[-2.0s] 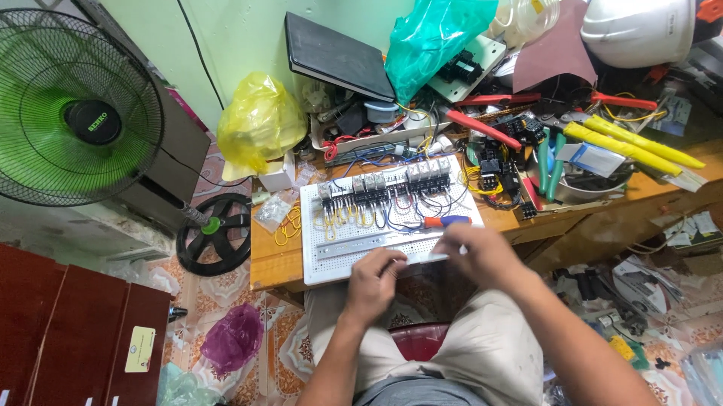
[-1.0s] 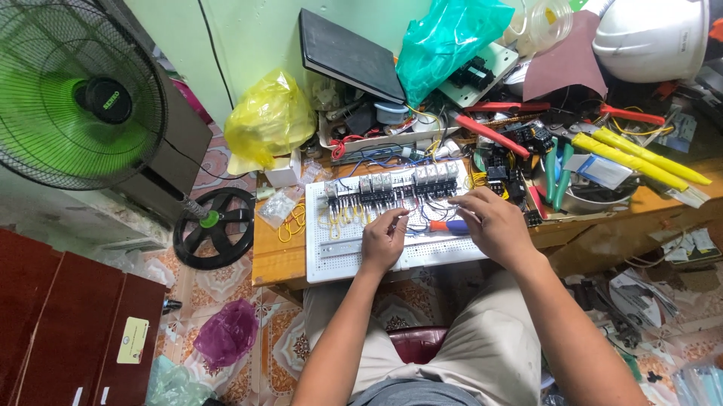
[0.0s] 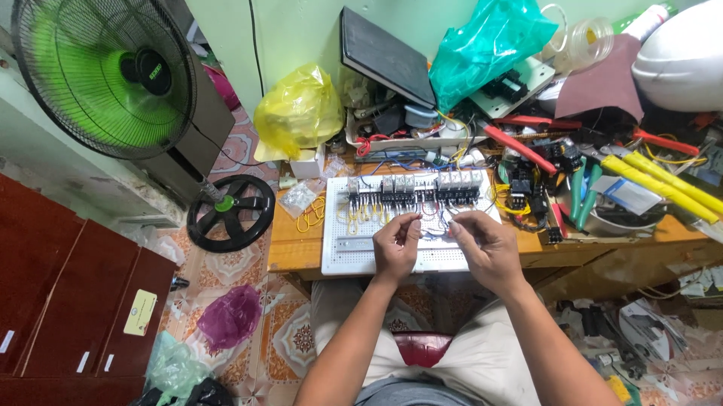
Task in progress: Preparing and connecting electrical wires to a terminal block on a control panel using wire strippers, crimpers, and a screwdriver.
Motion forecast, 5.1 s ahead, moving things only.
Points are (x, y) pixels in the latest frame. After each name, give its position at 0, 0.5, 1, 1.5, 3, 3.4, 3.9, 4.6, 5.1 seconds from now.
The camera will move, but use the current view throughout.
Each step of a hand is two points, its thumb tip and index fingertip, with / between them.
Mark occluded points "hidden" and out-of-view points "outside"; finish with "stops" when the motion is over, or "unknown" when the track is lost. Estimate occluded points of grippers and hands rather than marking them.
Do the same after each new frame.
short thin wire: (430, 219) (429, 229) (435, 240) (436, 242) (439, 257) (441, 247) (450, 252) stops
left hand: (416, 220)/(422, 217) (418, 232)/(425, 230) (430, 246)/(438, 241) (432, 247)/(439, 242) (442, 261)/(441, 247) (416, 245)/(429, 243) (430, 249)/(446, 253) stops
right hand: (449, 223)/(445, 221) (441, 225)/(435, 221) (451, 237)/(442, 234) (449, 241)/(440, 239) (457, 265)/(452, 247) (468, 242)/(462, 230) (468, 247)/(466, 239) stops

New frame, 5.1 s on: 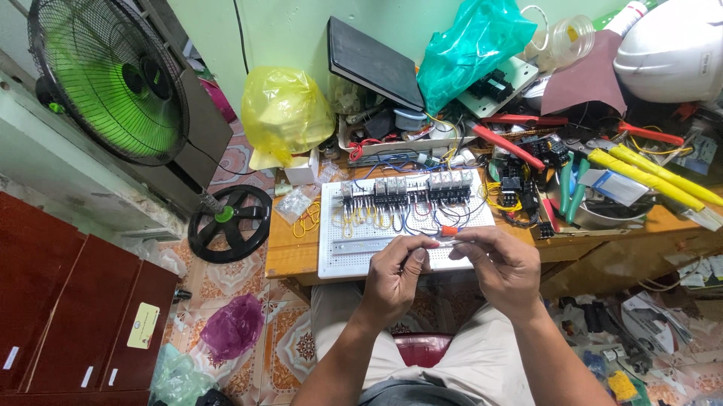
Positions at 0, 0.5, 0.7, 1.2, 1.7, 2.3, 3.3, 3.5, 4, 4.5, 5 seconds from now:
short thin wire: (442, 244) (442, 243) (441, 240) (440, 240) (450, 258) (430, 272) (435, 264) (429, 270) (364, 264) (269, 307) (282, 321)
left hand: (419, 249)/(437, 245) (420, 248)/(437, 243) (421, 242)/(437, 239) (434, 242)/(437, 245) (451, 259)/(457, 272) (424, 275)/(432, 286) (432, 265)/(433, 273) (422, 279)/(421, 284) (361, 269)/(367, 264) (269, 311)/(273, 299) (283, 323)/(288, 314)
right hand: (457, 243)/(455, 237) (459, 244)/(455, 238) (459, 240)/(454, 235) (451, 241)/(446, 237) (455, 249)/(452, 253) (518, 184)/(519, 186) (442, 260)/(437, 258) (442, 260)/(445, 271) (370, 250)/(374, 252) (311, 186)/(311, 186) (295, 209)/(299, 213)

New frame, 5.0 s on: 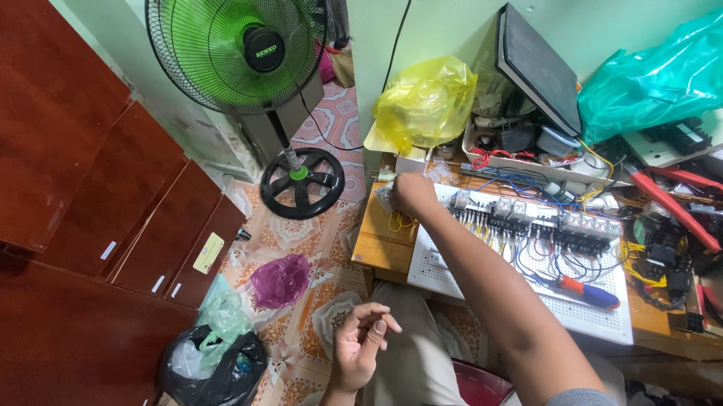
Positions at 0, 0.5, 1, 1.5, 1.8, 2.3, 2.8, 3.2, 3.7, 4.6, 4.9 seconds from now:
short thin wire: (382, 319) (372, 334) hidden hidden hidden (485, 327) (605, 360) (598, 354) (600, 352) (607, 354) (607, 356)
left hand: (383, 323)/(388, 313) (371, 333)/(378, 324) (378, 337)/(384, 321) (379, 320)/(390, 304) (390, 309)/(396, 296) (480, 331)/(483, 326) (601, 360)/(605, 353) (601, 357)/(606, 353) (605, 365)/(609, 356) (595, 352)/(610, 358) (594, 351)/(609, 357)
right hand: (399, 199)/(402, 204) (397, 197)/(402, 200) (396, 201)/(401, 202) (408, 190)/(408, 187) (416, 200)/(416, 203) (557, 330)/(550, 326) (626, 359)/(612, 352) (609, 347)/(595, 337) (613, 349)/(601, 339) (628, 351)/(613, 345) (623, 349)/(609, 346)

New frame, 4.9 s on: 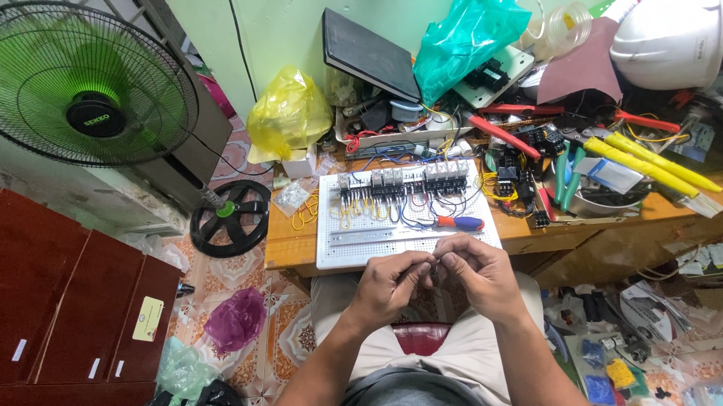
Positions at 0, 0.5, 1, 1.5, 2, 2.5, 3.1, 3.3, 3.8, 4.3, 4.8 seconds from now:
yellow-handled crimping pliers: (637, 159) (637, 159) (637, 159) (637, 159) (660, 140) (693, 233) (506, 246) (481, 249) (479, 259) stops
short thin wire: (436, 261) (435, 260) (435, 261) (404, 278) (390, 282) (397, 236) (406, 230) (405, 236) (409, 253) stops
left hand: (424, 260)/(436, 261) (427, 261)/(437, 260) (432, 274)/(437, 254) (406, 277)/(408, 271) (393, 279)/(394, 272) (396, 242)/(396, 231) (405, 236)/(407, 228) (404, 242)/(406, 234) (401, 268)/(417, 251) (408, 261)/(417, 255) (410, 263)/(419, 258)
right hand: (446, 251)/(438, 253) (448, 255)/(439, 254) (437, 263)/(444, 248) (617, 180)/(623, 153) (675, 164)/(682, 135) (641, 232)/(633, 260) (525, 279)/(505, 243) (518, 283)/(494, 230) (521, 295)/(481, 234) (527, 278)/(481, 230) (529, 271)/(496, 227)

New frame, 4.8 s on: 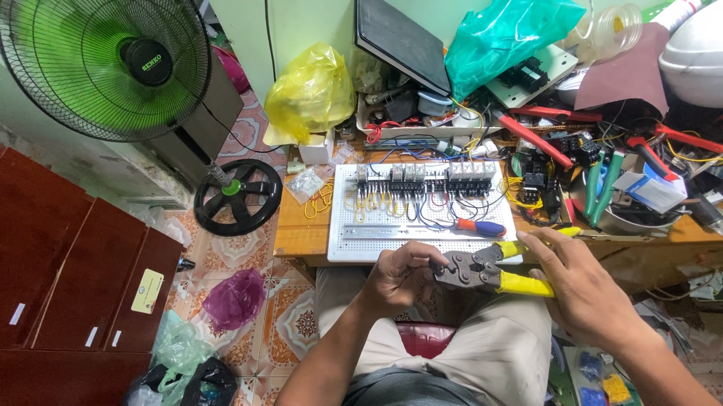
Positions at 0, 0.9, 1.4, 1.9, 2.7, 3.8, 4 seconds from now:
yellow-handled crimping pliers: (499, 267) (502, 274) (500, 287) (474, 286) (478, 320) (481, 336) (470, 343)
left hand: (432, 268)/(442, 265) (435, 274)/(446, 265) (445, 292)/(459, 284) (429, 284)/(436, 275) (432, 313)/(440, 305) (430, 319)/(442, 307) (428, 312)/(441, 302)
right hand: (553, 287)/(523, 238) (528, 281)/(522, 247) (525, 304)/(509, 272) (504, 320)/(497, 285) (485, 338)/(479, 317) (498, 364)/(482, 323) (486, 380)/(467, 330)

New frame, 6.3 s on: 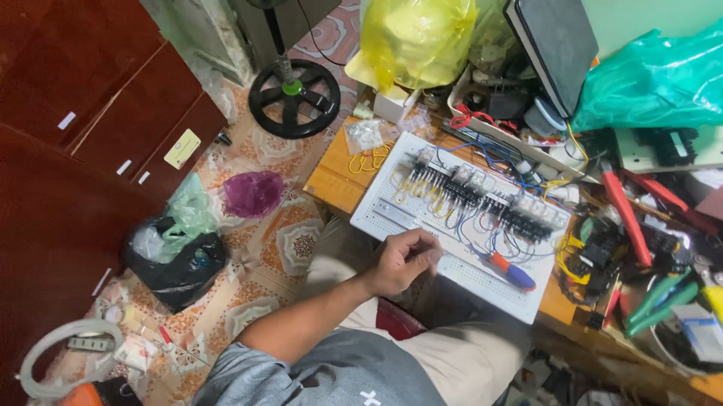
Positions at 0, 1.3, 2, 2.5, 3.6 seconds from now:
short thin wire: (444, 251) (453, 253) (448, 264) (467, 270) (469, 280)
left hand: (440, 250)/(441, 256) (451, 248)/(444, 232) (451, 276)/(456, 258) (461, 268)/(462, 268) (462, 283)/(454, 286)
right hand: (686, 288)/(681, 271) (445, 265)/(462, 253) (465, 274)/(467, 271) (479, 275)/(486, 261) (492, 290)/(498, 279)

